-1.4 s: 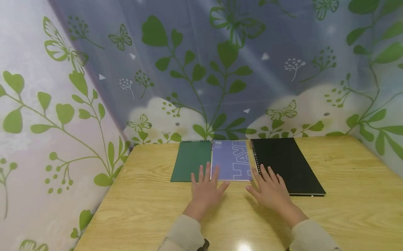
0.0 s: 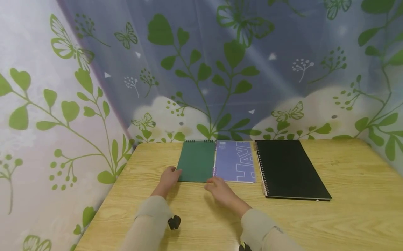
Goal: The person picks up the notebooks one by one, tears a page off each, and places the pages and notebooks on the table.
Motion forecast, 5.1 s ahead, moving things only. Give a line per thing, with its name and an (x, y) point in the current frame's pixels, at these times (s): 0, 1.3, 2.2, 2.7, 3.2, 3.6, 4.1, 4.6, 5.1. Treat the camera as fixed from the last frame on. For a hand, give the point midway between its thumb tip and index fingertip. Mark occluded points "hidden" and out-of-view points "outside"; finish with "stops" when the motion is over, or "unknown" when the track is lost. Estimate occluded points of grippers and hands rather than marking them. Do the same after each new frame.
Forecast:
green spiral notebook: (196, 160) (187, 169) (185, 206) (185, 208) (183, 207) (182, 205) (185, 193) stops
left hand: (179, 166) (173, 183) (167, 215) (166, 219) (159, 200) (166, 184) (175, 160) (177, 162) (178, 165)
right hand: (206, 181) (205, 182) (204, 215) (203, 218) (202, 210) (203, 197) (197, 227) stops

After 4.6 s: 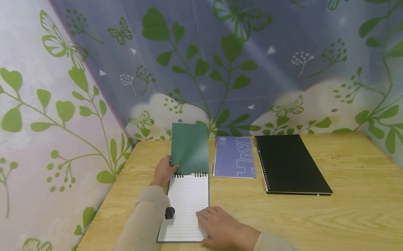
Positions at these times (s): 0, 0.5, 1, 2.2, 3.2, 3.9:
lined page with top perforations: (186, 207) (186, 207) (186, 207) (189, 194) (194, 184) (183, 184)
left hand: (176, 160) (178, 163) (179, 164) (191, 204) (184, 190) (171, 179)
right hand: (199, 224) (200, 224) (200, 222) (196, 203) (209, 174) (206, 175)

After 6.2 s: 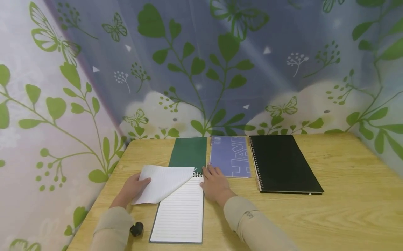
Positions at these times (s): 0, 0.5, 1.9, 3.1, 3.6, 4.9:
lined page with top perforations: (161, 183) (160, 184) (149, 177) (136, 177) (123, 154) (145, 180)
left hand: (151, 174) (151, 174) (134, 173) (120, 173) (114, 157) (150, 180)

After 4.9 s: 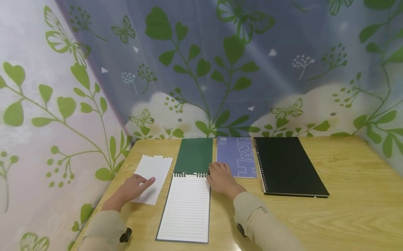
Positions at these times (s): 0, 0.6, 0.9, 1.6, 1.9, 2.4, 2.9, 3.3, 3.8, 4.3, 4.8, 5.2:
green spiral notebook: (189, 190) (189, 190) (189, 190) (189, 188) (189, 187) (188, 192) (188, 202) (187, 201) (189, 201) (189, 194) (187, 191) (187, 191)
left hand: (154, 179) (172, 158) (176, 160) (178, 158) (178, 157) (178, 162) (175, 173) (177, 176) (180, 179) (187, 179) (197, 166) (217, 159)
right hand: (207, 169) (203, 198) (202, 199) (202, 198) (206, 186) (221, 150) (208, 170) (204, 189) (206, 197) (205, 192) (239, 165) (247, 162)

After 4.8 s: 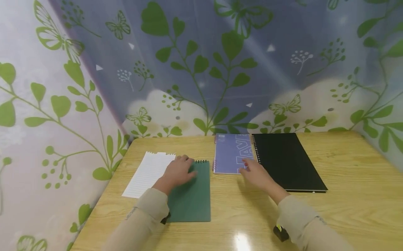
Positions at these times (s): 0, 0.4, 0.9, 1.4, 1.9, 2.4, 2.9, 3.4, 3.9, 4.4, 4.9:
purple spiral notebook: (234, 153) (234, 154) (236, 153) (233, 150) (238, 161) (239, 185) (239, 189) (239, 189) (236, 188) (230, 189) (217, 189)
left hand: (196, 164) (216, 157) (218, 150) (225, 153) (224, 161) (220, 184) (223, 195) (223, 197) (222, 164) (213, 164) (184, 174)
right hand: (238, 162) (246, 159) (248, 156) (247, 161) (250, 166) (255, 185) (255, 190) (257, 189) (235, 167) (215, 173) (243, 166)

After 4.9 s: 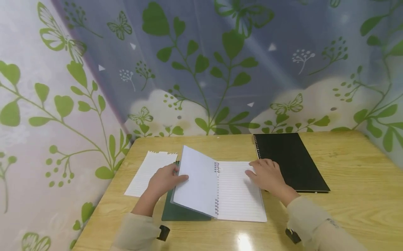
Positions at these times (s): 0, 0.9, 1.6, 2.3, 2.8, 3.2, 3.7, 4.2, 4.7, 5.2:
lined page with side perforations: (241, 190) (240, 190) (238, 187) (234, 188) (232, 189) (232, 190) (239, 192) (239, 191) (240, 192) (241, 194)
left hand: (185, 173) (177, 188) (211, 172) unknown
right hand: (245, 165) (245, 167) (246, 159) (247, 176) (248, 178) (249, 179) (252, 176) (251, 186) (257, 199) (258, 195)

